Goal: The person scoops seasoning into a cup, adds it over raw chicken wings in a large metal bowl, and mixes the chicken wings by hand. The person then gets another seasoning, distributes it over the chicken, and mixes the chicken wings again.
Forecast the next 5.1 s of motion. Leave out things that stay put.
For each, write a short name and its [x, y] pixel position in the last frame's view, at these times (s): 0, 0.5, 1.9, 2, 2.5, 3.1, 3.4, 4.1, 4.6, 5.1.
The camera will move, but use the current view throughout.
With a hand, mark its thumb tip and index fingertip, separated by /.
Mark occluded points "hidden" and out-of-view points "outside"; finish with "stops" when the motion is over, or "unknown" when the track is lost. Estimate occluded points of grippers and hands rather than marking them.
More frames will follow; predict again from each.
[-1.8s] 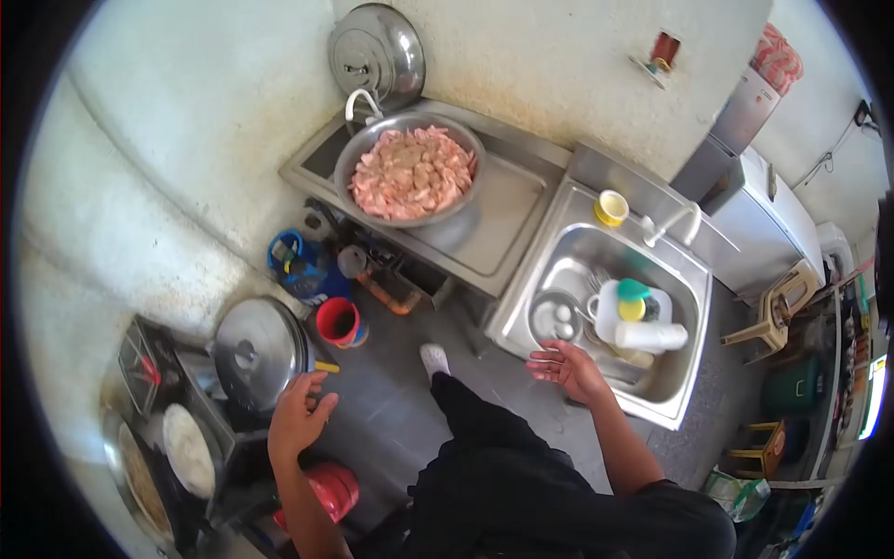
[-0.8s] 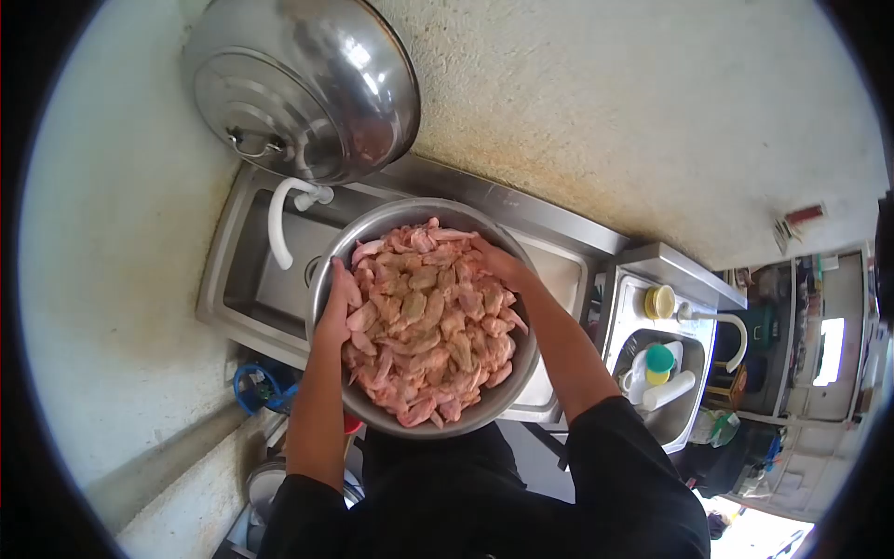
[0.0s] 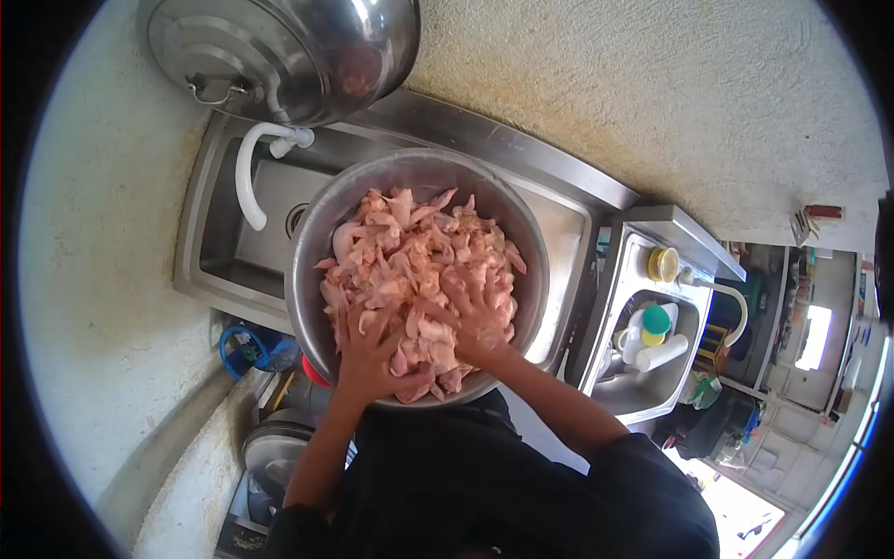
pile of raw chicken wings: [419, 291] [413, 280] [408, 269] [409, 270] [409, 273] [421, 276] [409, 258] [412, 274] [421, 279] [408, 258]
left hand: [427, 375]/[405, 319] [400, 364]/[359, 316] [429, 378]/[441, 346] [414, 384]/[418, 347] [346, 269]/[359, 260] [422, 368]/[416, 330] [430, 372]/[440, 351] [368, 241]/[378, 246] [425, 391]/[417, 341] [394, 341]/[364, 301]
right hand: [445, 329]/[417, 297] [449, 263]/[446, 219] [451, 272]/[434, 249] [453, 251]/[438, 222] [403, 225]/[403, 216] [450, 330]/[422, 300] [438, 276]/[412, 251] [401, 219]/[406, 213] [450, 350]/[428, 322] [450, 246]/[449, 207]

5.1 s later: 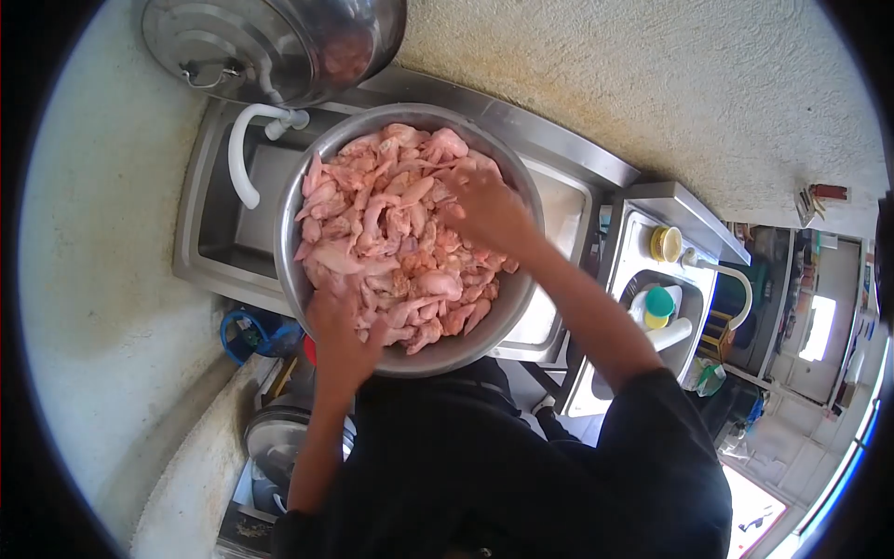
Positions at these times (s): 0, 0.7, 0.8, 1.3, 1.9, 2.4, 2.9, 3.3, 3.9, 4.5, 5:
pile of raw chicken wings: [402, 235] [415, 248] [416, 246] [408, 240] [403, 239] [416, 233] [415, 239] [418, 252] stops
left hand: [387, 317]/[356, 276] [387, 270]/[386, 237] [402, 310]/[394, 260] [401, 346]/[396, 305] [386, 237]/[387, 227] [354, 222]/[338, 191] [365, 181]/[372, 182] [417, 350]/[397, 305] [364, 273]/[329, 243] [391, 277]/[389, 247] [359, 264]/[349, 252]
right hand: [444, 220]/[443, 181] [425, 255]/[410, 201] [428, 303]/[410, 231] [442, 256]/[420, 220] [411, 217]/[413, 206] [432, 177]/[428, 149] [401, 178]/[395, 181] [428, 334]/[419, 294] [459, 227]/[472, 201] [417, 268]/[414, 226] [457, 240]/[466, 236]

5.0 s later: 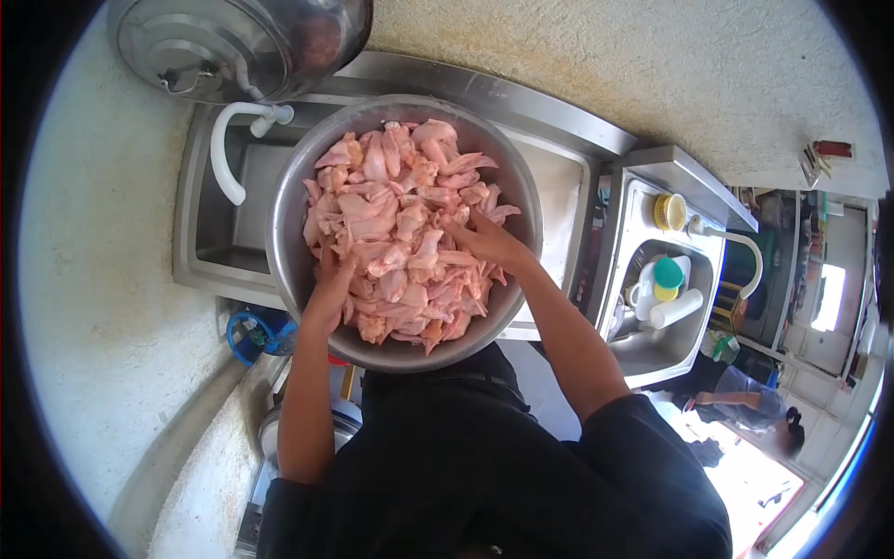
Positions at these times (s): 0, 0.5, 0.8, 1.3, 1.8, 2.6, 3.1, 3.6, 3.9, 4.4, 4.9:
left hand: [350, 251]/[342, 241] [377, 246]/[375, 222] [406, 266]/[391, 213] [348, 183]/[365, 188] [409, 324]/[376, 261] [357, 271]/[361, 259] [371, 241]/[379, 233] [398, 328]/[391, 291] [383, 341]/[380, 304] [361, 251]/[362, 244] [405, 300]/[398, 271]
right hand: [448, 218]/[459, 214] [416, 219]/[395, 171] [413, 217]/[387, 165] [406, 153]/[402, 159] [424, 297]/[410, 240] [406, 179]/[427, 158] [404, 235]/[409, 207] [426, 288]/[416, 246] [456, 237]/[440, 203] [434, 218]/[437, 229] [432, 278]/[411, 233]

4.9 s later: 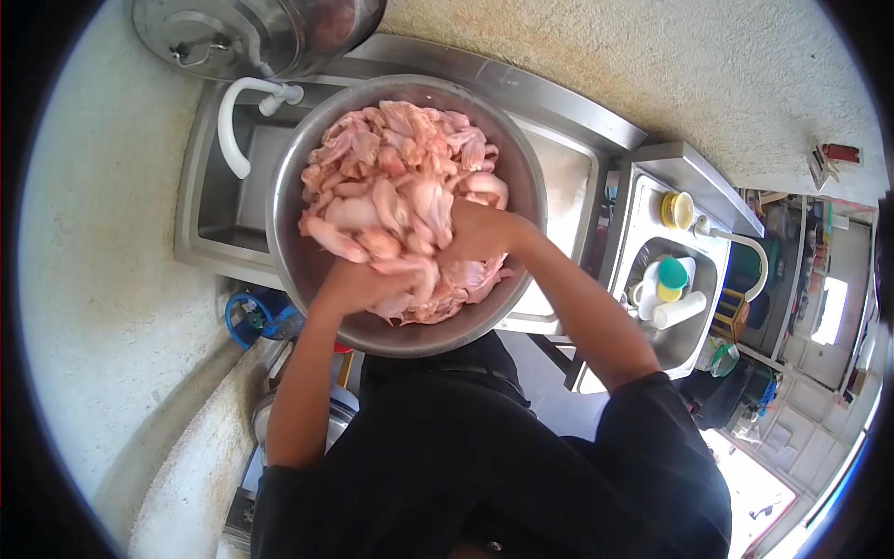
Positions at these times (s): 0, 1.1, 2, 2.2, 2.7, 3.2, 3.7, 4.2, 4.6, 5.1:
pile of raw chicken wings: [402, 210] [408, 230] [403, 217] [399, 219] [404, 216] [404, 218] [405, 214] [402, 227] [399, 224] [397, 210]
left hand: [407, 281]/[401, 252] [392, 299]/[373, 233] [344, 212]/[334, 206] [359, 207]/[370, 215] [377, 293]/[366, 227] [365, 219]/[362, 212] [362, 262]/[358, 218] [356, 225]/[371, 225] [399, 271]/[392, 229] [399, 322]/[395, 273]
right hand: [435, 259]/[416, 214] [432, 286]/[404, 224] [413, 149]/[441, 146] [391, 159]/[411, 182] [437, 270]/[421, 221] [438, 189]/[449, 199] [446, 214]/[434, 173] [388, 151]/[391, 162] [433, 262]/[406, 201] [440, 245]/[425, 223]

